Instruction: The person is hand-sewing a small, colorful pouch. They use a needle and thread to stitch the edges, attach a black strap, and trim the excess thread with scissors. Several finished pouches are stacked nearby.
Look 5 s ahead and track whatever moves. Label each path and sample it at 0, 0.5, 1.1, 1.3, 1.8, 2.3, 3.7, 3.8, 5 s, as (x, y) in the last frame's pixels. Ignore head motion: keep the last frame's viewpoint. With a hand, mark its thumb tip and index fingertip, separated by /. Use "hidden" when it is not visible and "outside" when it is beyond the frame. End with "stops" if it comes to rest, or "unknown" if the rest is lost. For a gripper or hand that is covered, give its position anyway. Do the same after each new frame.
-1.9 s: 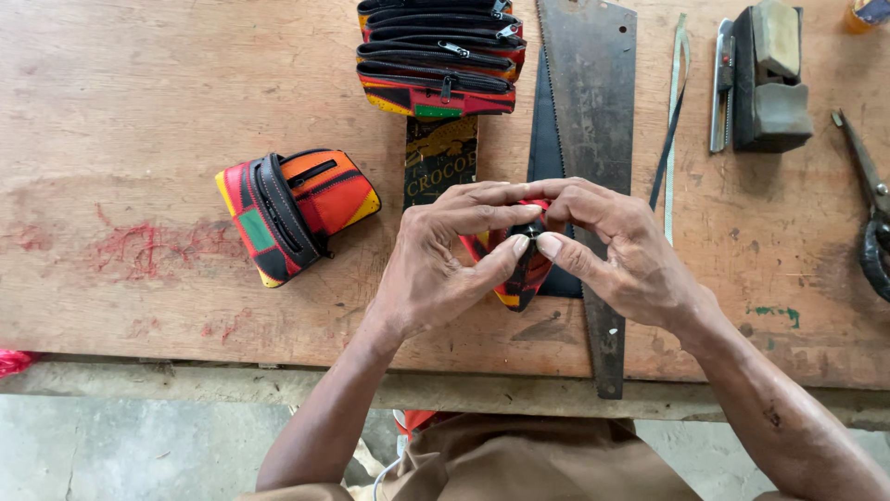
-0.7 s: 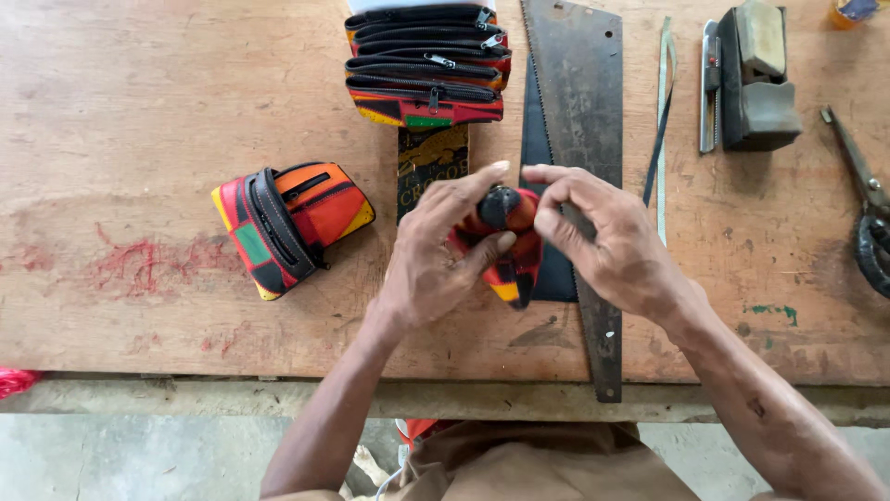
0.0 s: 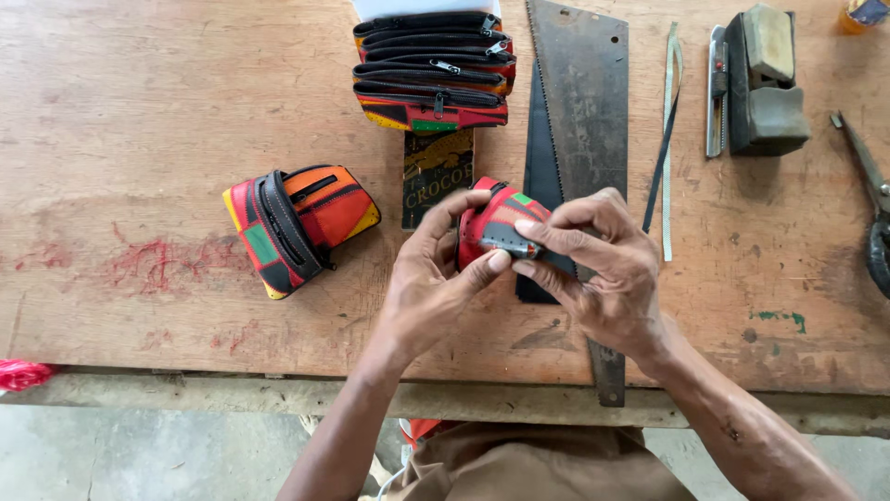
left hand: (504, 260)/(487, 197) (517, 286)/(501, 237) (519, 279)/(504, 232) (518, 277)/(505, 231) (507, 269)/(510, 221) (520, 287)/(516, 240) (519, 300)/(509, 250) (515, 298)/(507, 249) (510, 278)/(484, 242)
right hand: (516, 265)/(523, 221) (549, 288)/(536, 254) (548, 281)/(536, 249) (548, 279)/(535, 246) (541, 271)/(526, 238) (537, 283)/(536, 250) (547, 292)/(534, 264) (547, 284)/(533, 258) (531, 289)/(537, 265)

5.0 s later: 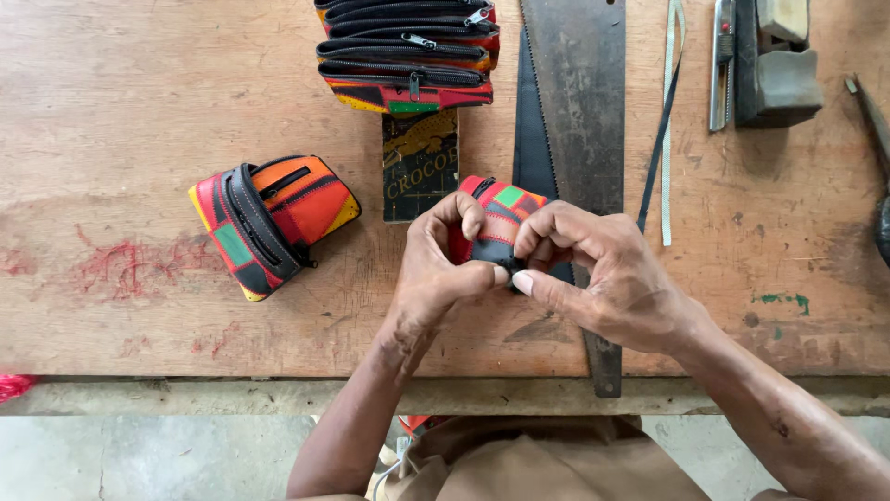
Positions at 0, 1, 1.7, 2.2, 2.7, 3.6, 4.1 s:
colorful patchwork pouch with punched edges: (496, 225) (524, 246) (519, 233) (538, 233) (530, 230) (517, 223) (525, 236)
left hand: (500, 271)/(472, 233) (525, 230)/(527, 201) (515, 221)/(541, 188) (499, 207)/(530, 166) (517, 239)/(516, 199) (499, 203)/(478, 164) (487, 194)/(496, 188)
right hand: (523, 283)/(529, 256) (581, 245)/(582, 202) (573, 228)/(576, 186) (572, 240)/(579, 169) (556, 263)/(566, 176) (527, 290)/(572, 209) (532, 290)/(566, 200)

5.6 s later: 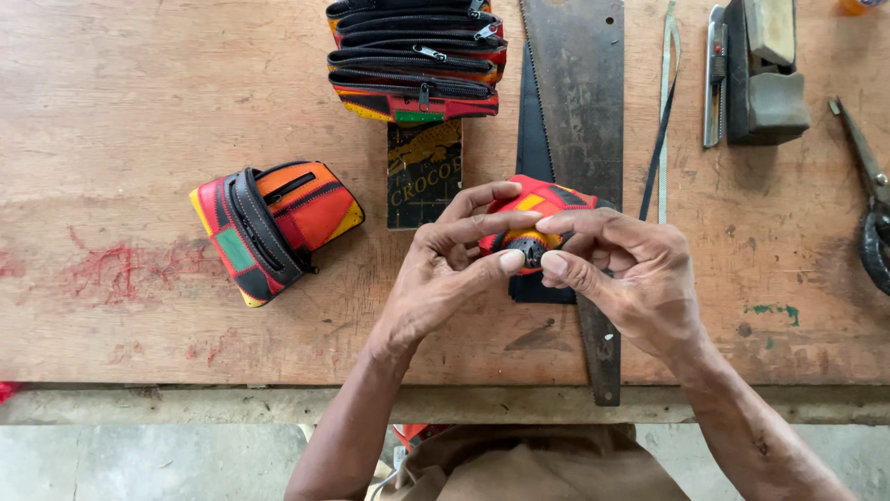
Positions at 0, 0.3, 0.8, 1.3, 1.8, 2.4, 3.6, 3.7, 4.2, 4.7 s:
colorful patchwork pouch with punched edges: (535, 223) (539, 225) (539, 227) (556, 238) (552, 236) (548, 235) (554, 234) (553, 233) (560, 241) (557, 242)
left hand: (518, 262)/(530, 215) (521, 267)/(532, 220) (523, 267)/(535, 223) (571, 306)/(570, 250) (539, 283)/(546, 239) (526, 280)/(533, 235) (531, 282)/(549, 224) (531, 285)/(549, 227) (518, 287)/(540, 238) (535, 297)/(548, 254)
right hand: (552, 265)/(547, 227) (550, 273)/(547, 229) (551, 272)/(548, 233) (592, 302)/(585, 259) (574, 292)/(565, 255) (562, 278)/(560, 257) (559, 275)/(567, 251) (558, 274)/(575, 261) (552, 289)/(551, 273) (557, 301)/(561, 294)

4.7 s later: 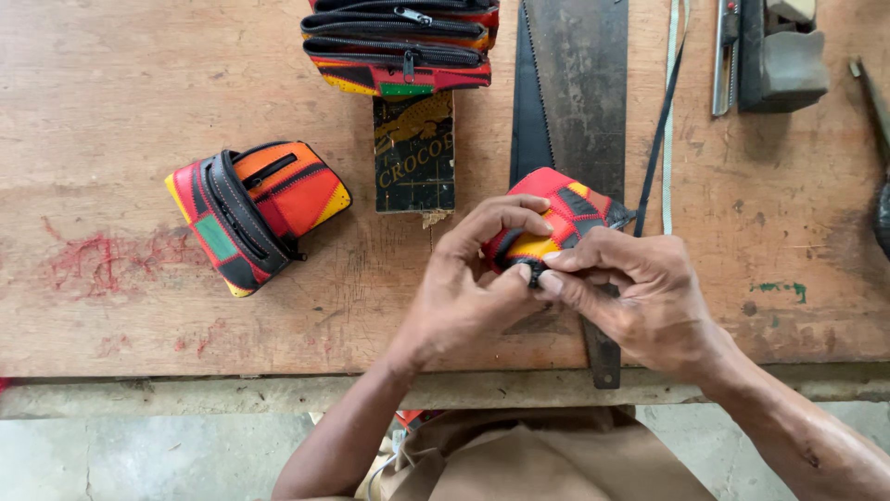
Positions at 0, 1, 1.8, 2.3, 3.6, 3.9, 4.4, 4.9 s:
colorful patchwork pouch with punched edges: (553, 220) (551, 212) (537, 229) (535, 232) (549, 265) (545, 268) (551, 264) (543, 282)
left hand: (529, 279)/(543, 233) (541, 261)/(567, 203) (521, 252)/(532, 191) (512, 255)/(537, 188) (560, 257)/(570, 205) (562, 257)/(570, 213) (582, 281)/(578, 208) (540, 263)/(557, 207)
right hand: (553, 282)/(557, 275) (566, 255)/(578, 241) (550, 239)/(540, 221) (527, 235)/(538, 230) (567, 227)/(562, 220) (552, 240)/(569, 238) (569, 253)/(567, 229) (816, 76)/(817, 60)

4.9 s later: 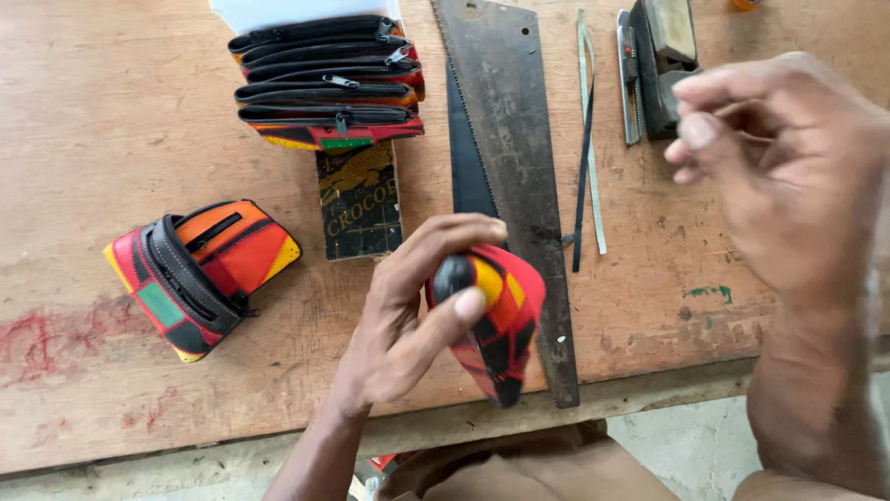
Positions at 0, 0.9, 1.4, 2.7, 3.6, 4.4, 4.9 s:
colorful patchwork pouch with punched edges: (489, 315) (506, 285) (506, 285) (506, 285) (498, 270) (500, 267) (491, 223)
thin black strap with pale backing: (585, 153) (630, 165) (698, 124) (751, 174) (701, 170) (563, 238) (569, 225)
thin pale strip: (592, 160) (629, 187) (679, 224) (548, 250) (617, 273) stops
left hand: (480, 300)/(493, 246) (571, 180)/(566, 125) (626, 67)/(624, 70) (640, 369)/(652, 345) (533, 286)/(462, 208) (526, 272)/(521, 250) (503, 275)/(499, 209)
right hand: (691, 124)/(690, 111) (647, 84)/(641, 92) (716, 172)/(700, 166) (778, 142)/(722, 129) (704, 160)/(689, 148) (605, 252)/(576, 222) (581, 236)/(562, 221)

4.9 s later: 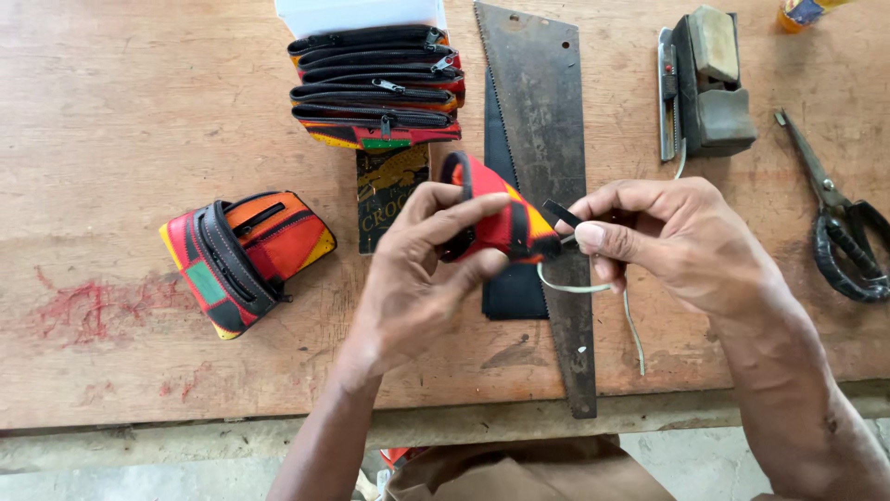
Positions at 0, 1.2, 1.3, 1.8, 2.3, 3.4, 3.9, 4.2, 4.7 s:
thin black strap with pale backing: (570, 223) (541, 243) (539, 243) (538, 242) (554, 229) (547, 232) (553, 218) (550, 210) (545, 209)
left hand: (504, 268)/(503, 204) (494, 233)/(502, 194) (497, 234)/(505, 195) (499, 236)/(508, 199) (501, 244)/(512, 207) (512, 250)/(504, 221) (505, 237)/(495, 216) stops
right hand: (582, 235)/(565, 220) (518, 232)/(533, 222) (519, 227)/(531, 220) (525, 231)/(535, 218) (529, 239)/(543, 230) (535, 235)/(552, 219) (558, 237)/(567, 207) (548, 214)/(560, 197) (536, 214)/(544, 199)

